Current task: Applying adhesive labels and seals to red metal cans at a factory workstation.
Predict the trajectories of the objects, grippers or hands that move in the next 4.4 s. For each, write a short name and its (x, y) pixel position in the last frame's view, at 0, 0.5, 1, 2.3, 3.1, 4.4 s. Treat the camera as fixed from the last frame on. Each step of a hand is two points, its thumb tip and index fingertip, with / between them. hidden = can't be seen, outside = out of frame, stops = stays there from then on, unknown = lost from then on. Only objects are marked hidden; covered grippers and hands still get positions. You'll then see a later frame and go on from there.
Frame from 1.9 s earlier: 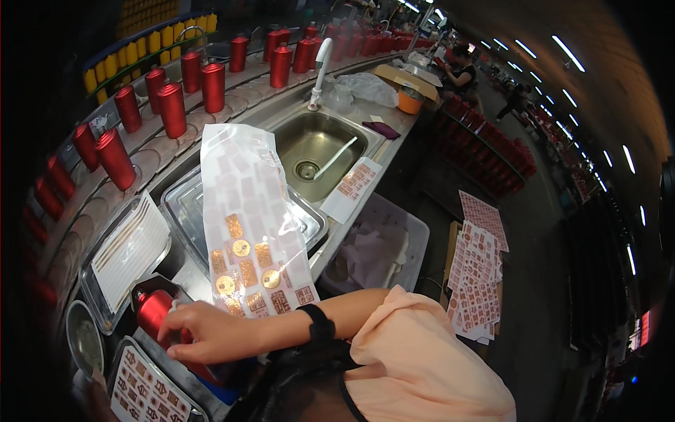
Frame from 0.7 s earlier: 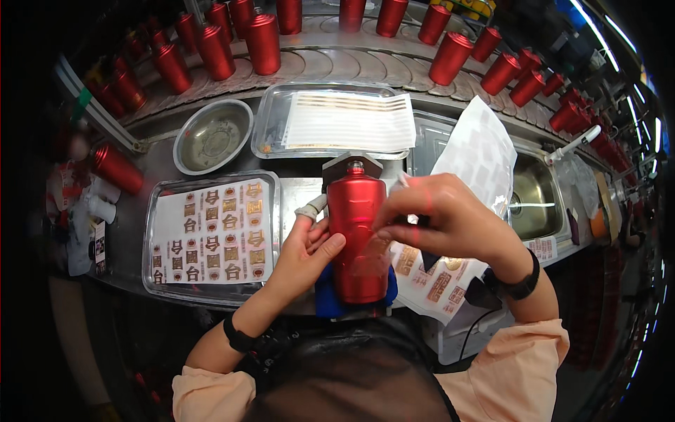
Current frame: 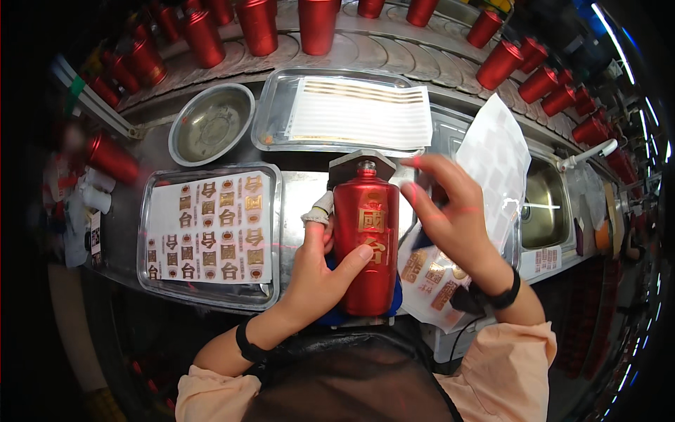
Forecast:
gold Chinese character decal: (371, 232) (376, 232) (357, 226) (373, 236) stops
left hand: (370, 247)/(340, 213) (371, 255)/(340, 202) (346, 251)/(320, 200) (371, 264)/(340, 204) (373, 264)/(340, 201) (364, 257)/(340, 211)
right hand: (405, 188)/(409, 166) (394, 252)/(410, 200) (366, 255)/(369, 195) (372, 228)/(394, 180) (382, 211)/(394, 179) (399, 224)/(401, 195)

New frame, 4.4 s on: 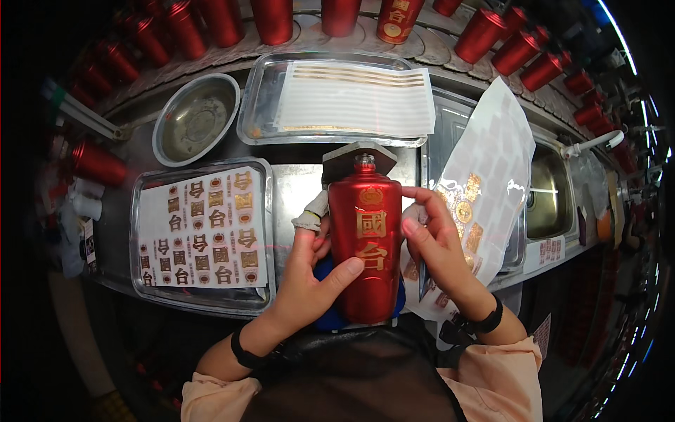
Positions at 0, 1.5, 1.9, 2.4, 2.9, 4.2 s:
blue scraper card: (423, 279) hidden hidden hidden hidden (374, 222)
right hand: (399, 223)/(400, 189) (375, 256)/(398, 195) (376, 258)/(398, 196) (391, 250)/(401, 191) (391, 253)/(396, 195) (396, 240)/(390, 230)

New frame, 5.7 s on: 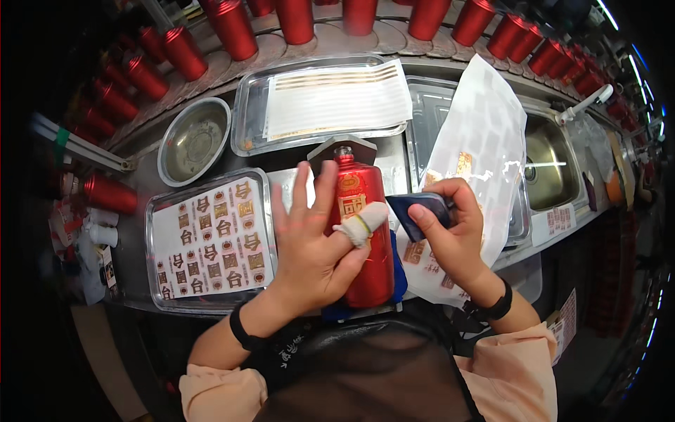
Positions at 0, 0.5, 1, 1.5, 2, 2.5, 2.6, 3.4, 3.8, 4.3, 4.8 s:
red metal bottle: (361, 232) (352, 234) (343, 237) (347, 237) (341, 245) (343, 246) (343, 246) (356, 234) stops
gold Chinese character decal: (352, 209) (342, 217) (330, 223) (332, 220) (324, 236) (326, 240) (326, 240) (353, 216) (347, 216) (348, 218) (352, 219)
blue scraper card: (418, 212) (407, 245) (402, 243) (404, 244) (402, 240) (333, 228) (346, 283) (402, 223) (390, 282) (489, 200) (484, 163)
white backing sheet with gold seals: (471, 174) (471, 174) (471, 174) (471, 174) (471, 174) (471, 174) (471, 174) (471, 174) (471, 174) (467, 188) (465, 189)
left hand: (356, 246)/(350, 202) (351, 257)/(358, 233) (347, 227)/(337, 218) (359, 247)/(358, 225) (347, 201)/(352, 180) (320, 284)/(322, 248) (310, 281)/(308, 244) (350, 261)/(349, 232) (330, 278)/(322, 231) (352, 264)/(317, 211) (354, 267)/(317, 211)
right hand: (417, 204)/(431, 192) (397, 242)/(409, 228) (394, 242)/(408, 227) (393, 243)/(408, 228) (393, 236)/(408, 222) (354, 253)/(342, 247) (367, 295)/(353, 293) (401, 210)/(411, 201) (393, 283)/(391, 266) (468, 169)/(481, 171) (455, 145)/(448, 119)

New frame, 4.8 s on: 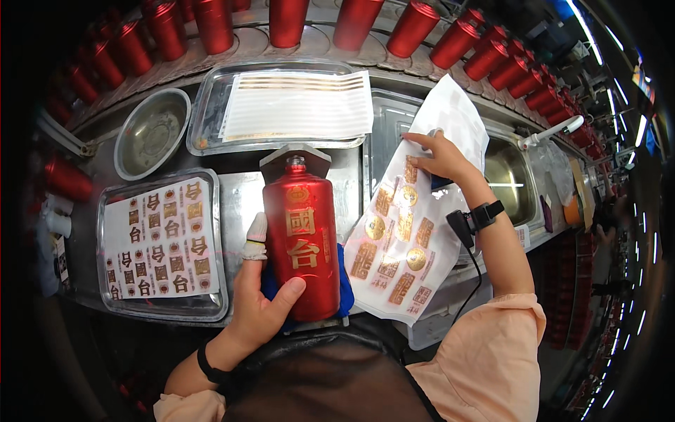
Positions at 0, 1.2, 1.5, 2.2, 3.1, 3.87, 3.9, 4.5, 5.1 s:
blue scraper card: (441, 181) (426, 156) (455, 203) (412, 329) (395, 300) hidden hidden hidden hidden
strip decal with round gold seal: (408, 196) (409, 158) (409, 187) (315, 301) (318, 278) stops
left hand: (301, 279)/(266, 219) (292, 272)/(249, 211) (353, 237)/(334, 160) (260, 303)/(226, 246) (262, 275)/(245, 235) (306, 305)/(264, 228) unknown
right hand: (413, 161)/(409, 136) (417, 131)/(418, 128) (438, 164)/(442, 159) (372, 301)/(367, 295) (357, 262)/(357, 260) (325, 302)/(348, 241) (326, 302)/(348, 241) (325, 292)/(348, 242) (325, 278)/(344, 239)

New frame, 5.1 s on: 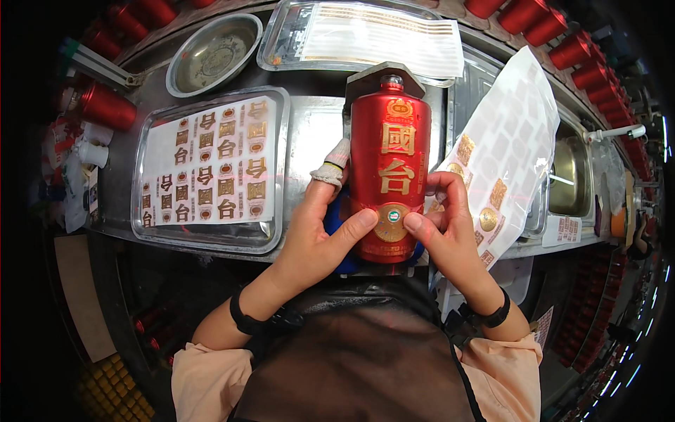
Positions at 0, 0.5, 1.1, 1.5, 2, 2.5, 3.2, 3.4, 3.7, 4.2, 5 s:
left hand: (373, 215)/(344, 145) (374, 225)/(346, 152) (375, 232)/(344, 150) (382, 219)/(350, 145) (384, 211)/(354, 142) (380, 221)/(347, 146) (353, 208)/(337, 149) unknown
right hand: (403, 217)/(426, 180) (401, 225)/(427, 181) (394, 228)/(428, 179) (401, 217)/(425, 181) (408, 207)/(425, 177) (406, 221)/(422, 178) (404, 236)/(426, 184) (393, 242)/(426, 185) (394, 241)/(428, 183) (402, 234)/(426, 181) (406, 214)/(422, 181)

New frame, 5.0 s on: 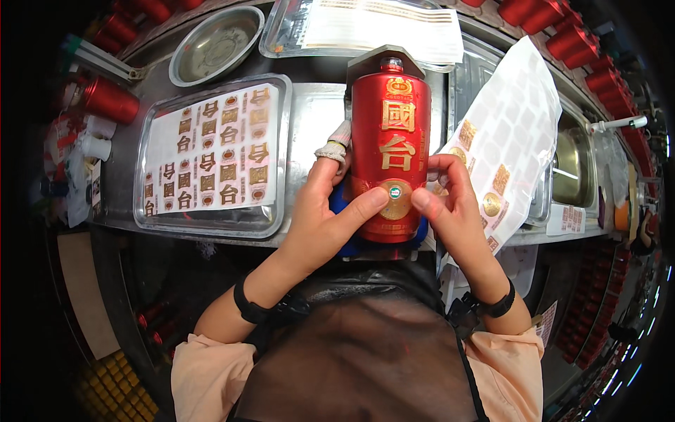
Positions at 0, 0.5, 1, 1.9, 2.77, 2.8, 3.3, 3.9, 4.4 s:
blue scraper card: hidden hidden hidden hidden (465, 193) (461, 193) (419, 176) (386, 263) (372, 252)
left hand: (384, 194)/(355, 128) (385, 188)/(366, 140) (378, 194)/(346, 130) (363, 207)/(347, 147) (392, 216)/(350, 140) (392, 217)/(349, 140) (397, 222)/(354, 143) (353, 225)/(332, 156) (344, 227)/(329, 165)
right hand: (408, 194)/(425, 162) (402, 187)/(424, 161) (414, 193)/(424, 166) (416, 215)/(429, 183) (469, 179)/(474, 158) (460, 187)/(477, 158) (420, 190)/(404, 163) (401, 280)/(383, 269) (369, 282)/(361, 280)

